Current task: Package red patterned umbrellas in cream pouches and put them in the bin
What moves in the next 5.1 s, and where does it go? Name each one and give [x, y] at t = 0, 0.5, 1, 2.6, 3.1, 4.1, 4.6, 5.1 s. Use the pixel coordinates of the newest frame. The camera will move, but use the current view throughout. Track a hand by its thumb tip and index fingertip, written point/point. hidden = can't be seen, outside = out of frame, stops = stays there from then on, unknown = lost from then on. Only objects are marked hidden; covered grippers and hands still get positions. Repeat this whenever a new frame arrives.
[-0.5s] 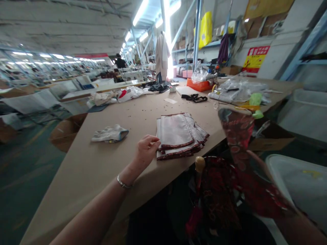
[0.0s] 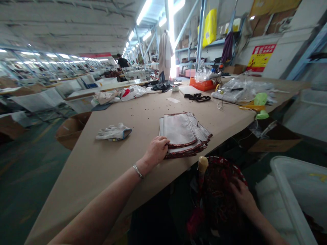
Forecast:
red patterned pouch with cream lining: [221, 194] [224, 200] [224, 200] [224, 200] [224, 200] [224, 200] [224, 200] hidden
red patterned pouch with cream lining: [179, 129] [179, 128] [177, 130] [202, 169] [200, 171] [197, 175] [273, 137] [221, 196]
left hand: [166, 145]/[171, 144] [168, 138]/[171, 139] [166, 146]/[168, 147] unknown
right hand: [231, 184]/[231, 179] [189, 145]/[185, 140] [197, 137]/[192, 130] [200, 165]/[200, 169] unknown

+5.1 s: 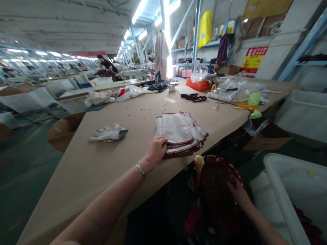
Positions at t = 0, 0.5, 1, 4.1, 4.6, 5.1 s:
red patterned pouch with cream lining: [176, 129] [177, 128] [174, 128] [201, 150] [204, 163] [208, 178]
left hand: [165, 144]/[169, 142] [168, 138]/[171, 139] [165, 142]/[165, 145] unknown
right hand: [227, 181]/[229, 177] [184, 145]/[182, 137] [192, 138]/[186, 131] [203, 155]/[197, 153] unknown

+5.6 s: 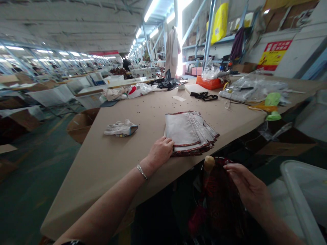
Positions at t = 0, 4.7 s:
red patterned pouch with cream lining: [182, 129] [199, 171]
left hand: [172, 147]/[174, 146] [191, 170]/[189, 169]
right hand: [231, 174]/[225, 170] [212, 178]/[210, 179]

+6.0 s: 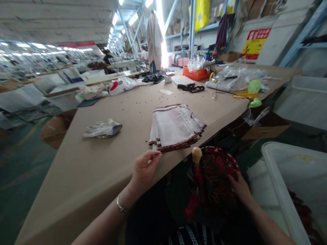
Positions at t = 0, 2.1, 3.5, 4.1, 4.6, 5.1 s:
red patterned pouch with cream lining: [217, 184] [223, 170] stops
red patterned pouch with cream lining: [173, 127] [204, 210] [196, 161] [197, 158] [198, 155] [192, 162]
left hand: [160, 155]/[162, 155] [197, 176]/[190, 183] unknown
right hand: [228, 174]/[230, 171] [209, 214]/[206, 221] [195, 158]/[192, 162] unknown

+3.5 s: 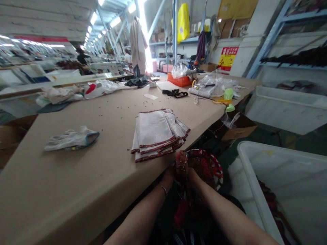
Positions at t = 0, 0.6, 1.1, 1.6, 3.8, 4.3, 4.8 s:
red patterned pouch with cream lining: [182, 167] [183, 163] [184, 160] [178, 168] [199, 168] [206, 159] [206, 159]

